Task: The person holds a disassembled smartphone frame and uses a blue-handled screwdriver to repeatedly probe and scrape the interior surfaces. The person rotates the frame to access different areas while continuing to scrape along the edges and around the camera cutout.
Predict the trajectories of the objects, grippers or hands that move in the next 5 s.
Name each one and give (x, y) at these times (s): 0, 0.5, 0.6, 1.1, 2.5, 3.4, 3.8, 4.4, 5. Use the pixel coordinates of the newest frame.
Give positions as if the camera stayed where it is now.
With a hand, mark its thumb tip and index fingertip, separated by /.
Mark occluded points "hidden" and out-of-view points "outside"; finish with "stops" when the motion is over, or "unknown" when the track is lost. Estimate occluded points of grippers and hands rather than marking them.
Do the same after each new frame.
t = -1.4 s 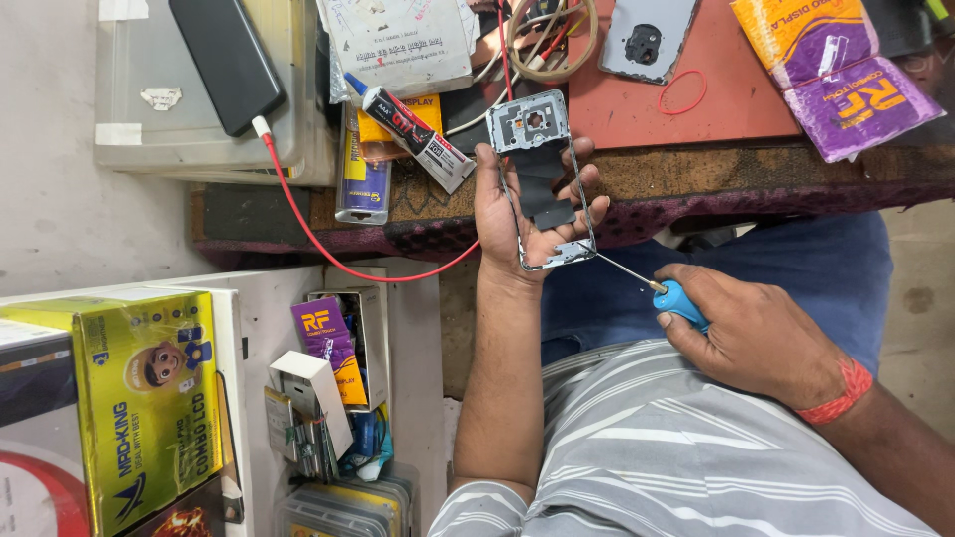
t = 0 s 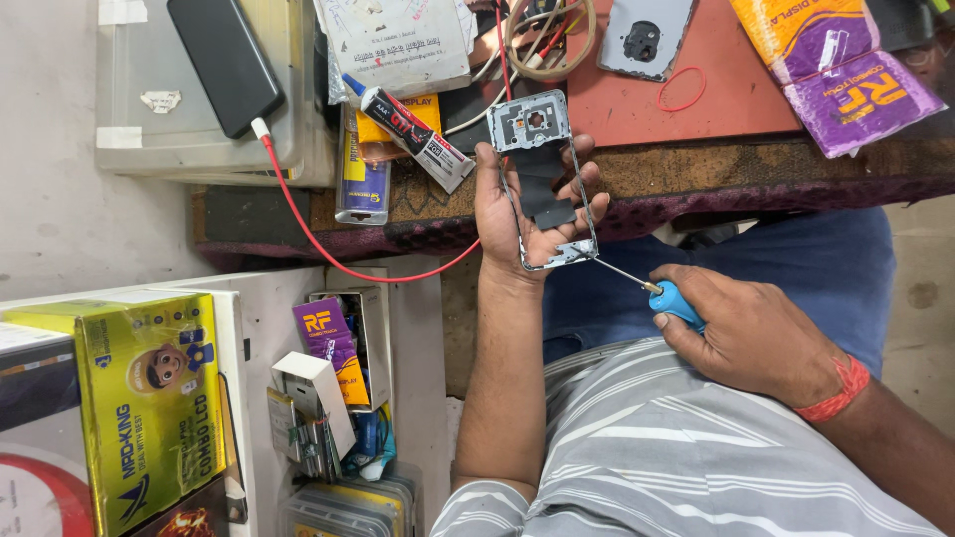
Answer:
disassembled smartphone frame: (543, 179) (544, 179) (543, 179) (544, 177) (532, 178) (528, 185) (530, 185) (530, 183) (517, 199)
blue-handled screwdriver: (657, 289) (656, 290) (656, 290) (658, 290) (675, 268) (672, 269) (672, 266) (678, 258) (642, 293)
left hand: (476, 149)/(556, 129) (475, 148)/(558, 130) (476, 148)/(557, 129) (476, 147)/(560, 130) (454, 181)/(532, 130) (451, 201)/(509, 135) (451, 197)/(507, 135) (449, 195)/(517, 134) (455, 240)/(504, 148)
right hand: (664, 320)/(658, 275) (662, 322)/(656, 275) (664, 322)/(659, 277) (659, 320)/(660, 277) (675, 298)/(682, 256) (668, 297)/(675, 257) (663, 294)/(677, 256) (678, 286)/(685, 249) (639, 322)/(644, 280)

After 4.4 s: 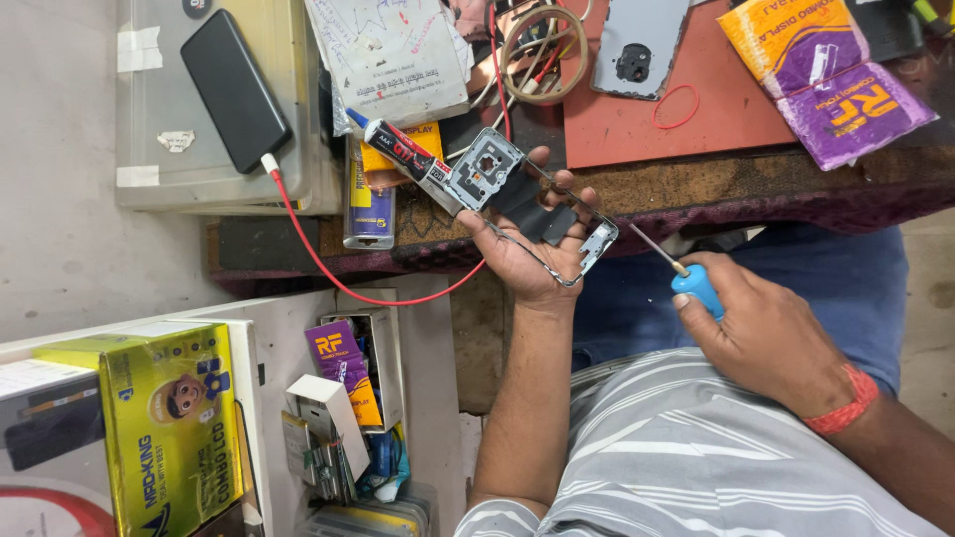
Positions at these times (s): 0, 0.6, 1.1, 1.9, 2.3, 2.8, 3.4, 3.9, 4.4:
disassembled smartphone frame: (531, 203) (518, 219) (512, 232) stops
blue-handled screwdriver: (682, 272) (647, 307) (638, 302) (630, 298) (624, 296) (638, 301) stops
left hand: (452, 218)/(516, 156) (459, 263)/(504, 170) (463, 275)/(479, 184) (463, 274)/(480, 189) (466, 270)/(482, 191) (467, 274)/(483, 197) (472, 287)/(481, 204) stops
right hand: (682, 300)/(688, 262) (645, 336)/(649, 294) (635, 330)/(639, 286) (628, 327)/(632, 283) (627, 326)/(625, 281) (635, 328)/(637, 286) (637, 337)/(641, 287) (637, 328)/(641, 288) (633, 328)/(637, 285)

